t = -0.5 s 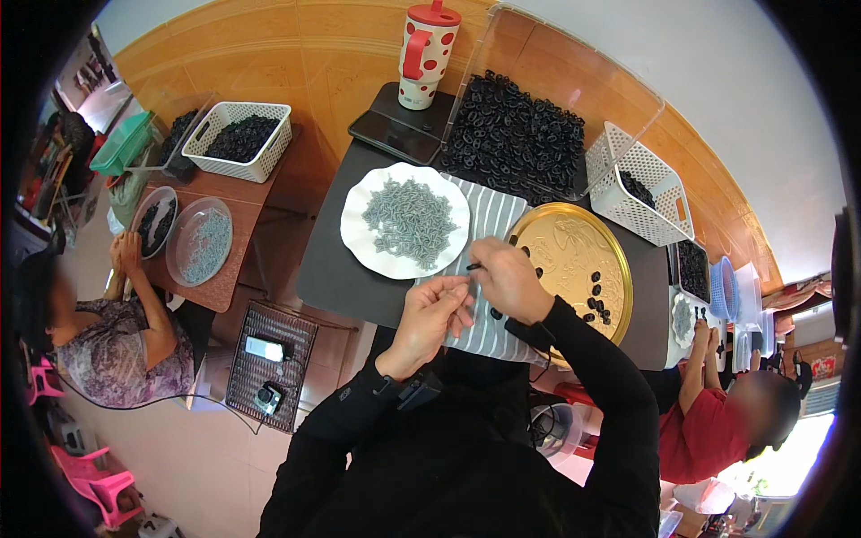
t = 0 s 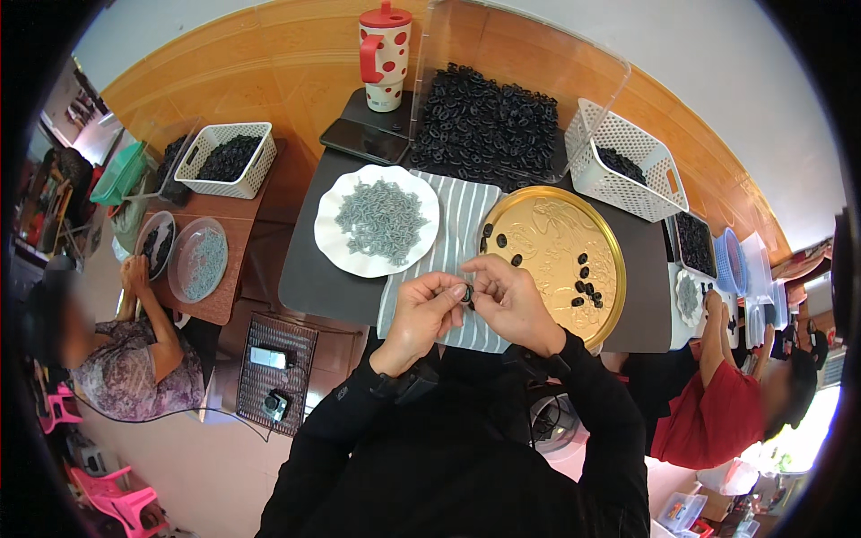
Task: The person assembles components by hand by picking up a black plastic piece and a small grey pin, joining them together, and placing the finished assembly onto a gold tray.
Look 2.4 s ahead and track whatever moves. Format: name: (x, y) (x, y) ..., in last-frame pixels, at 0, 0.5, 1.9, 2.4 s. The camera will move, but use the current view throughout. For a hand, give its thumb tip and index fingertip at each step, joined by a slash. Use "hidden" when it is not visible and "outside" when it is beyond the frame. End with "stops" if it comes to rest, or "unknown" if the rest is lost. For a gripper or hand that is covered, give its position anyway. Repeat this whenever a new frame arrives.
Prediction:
small black oval plastic piece: (468, 292) (481, 306) stops
left hand: (462, 286)/(468, 288) (480, 300)/(485, 301) (480, 314)/(488, 300) (477, 320)/(487, 307)
right hand: (477, 296)/(469, 276) (490, 307)/(491, 288) (490, 314)/(488, 291) (489, 317)/(492, 299)

